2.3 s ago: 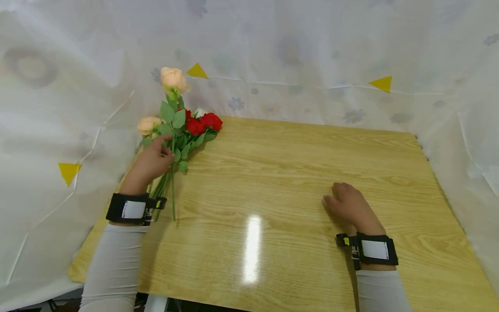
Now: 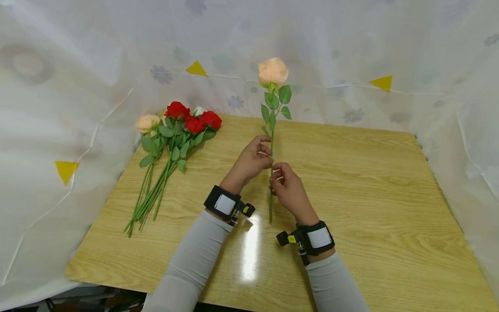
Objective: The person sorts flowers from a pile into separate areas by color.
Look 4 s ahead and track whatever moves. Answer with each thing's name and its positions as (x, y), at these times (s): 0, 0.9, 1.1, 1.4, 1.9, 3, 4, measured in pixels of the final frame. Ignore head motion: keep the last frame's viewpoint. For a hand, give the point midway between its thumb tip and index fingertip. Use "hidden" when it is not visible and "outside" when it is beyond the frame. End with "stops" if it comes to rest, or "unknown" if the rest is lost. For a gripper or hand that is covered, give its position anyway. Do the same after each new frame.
peach rose: (272, 130) (385, 146) (411, 161) (415, 176) (413, 180) (412, 175) (412, 175)
white rose: hidden hidden hidden hidden hidden (163, 141) (210, 107)
left hand: (275, 148) (194, 145) (167, 147) (161, 156) (165, 168) (155, 164) (212, 135)
right hand: (274, 173) (393, 185) (425, 199) (432, 208) (427, 212) (423, 211) (394, 176)

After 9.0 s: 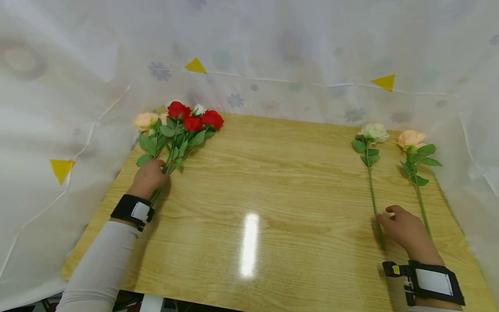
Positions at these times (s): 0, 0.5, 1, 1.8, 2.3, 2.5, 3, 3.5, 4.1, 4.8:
red rose: (170, 145) (167, 146) (178, 133) (231, 109) (251, 110) (252, 111) (257, 114) (282, 130) (330, 161) (328, 169)
left hand: (168, 170) (164, 163) (179, 146) (238, 135) (258, 137) (260, 137) (263, 138) (240, 141) (189, 145) (174, 157)
right hand: (385, 212) (385, 211) (380, 204) (308, 172) (264, 169) (263, 168) (264, 166) (289, 177) (341, 197) (332, 201)

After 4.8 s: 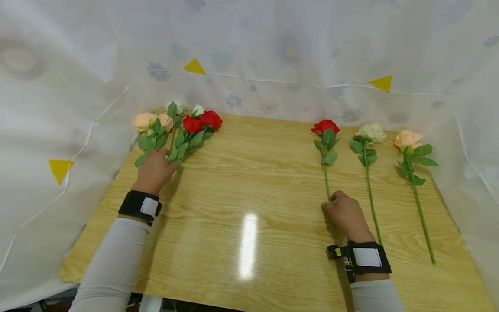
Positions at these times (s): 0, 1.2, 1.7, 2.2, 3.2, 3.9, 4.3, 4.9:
peach rose: (153, 149) (150, 154) (153, 148) (163, 139) (249, 128) (256, 135) (311, 136) (429, 168)
left hand: (173, 157) (141, 170) (142, 162) (163, 144) (254, 148) (260, 154) (234, 161) (172, 162)
right hand: (329, 201) (326, 189) (323, 189) (318, 188) (263, 192) (268, 197) (318, 192) (436, 214)

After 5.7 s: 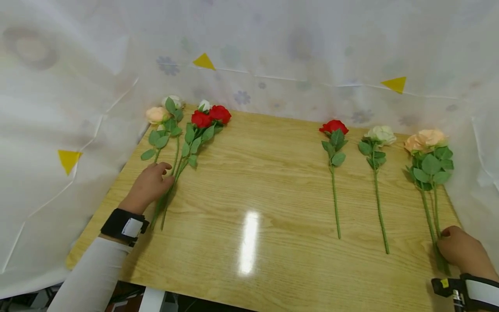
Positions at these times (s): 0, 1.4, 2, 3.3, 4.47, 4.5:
red rose: (186, 152) (177, 158) (169, 155) (186, 132) (267, 132) (268, 132)
left hand: (174, 172) (176, 171) (168, 160) (187, 146) (269, 157) (270, 158)
right hand: (450, 240) (439, 218) (431, 211) (394, 196) (269, 190) (269, 190)

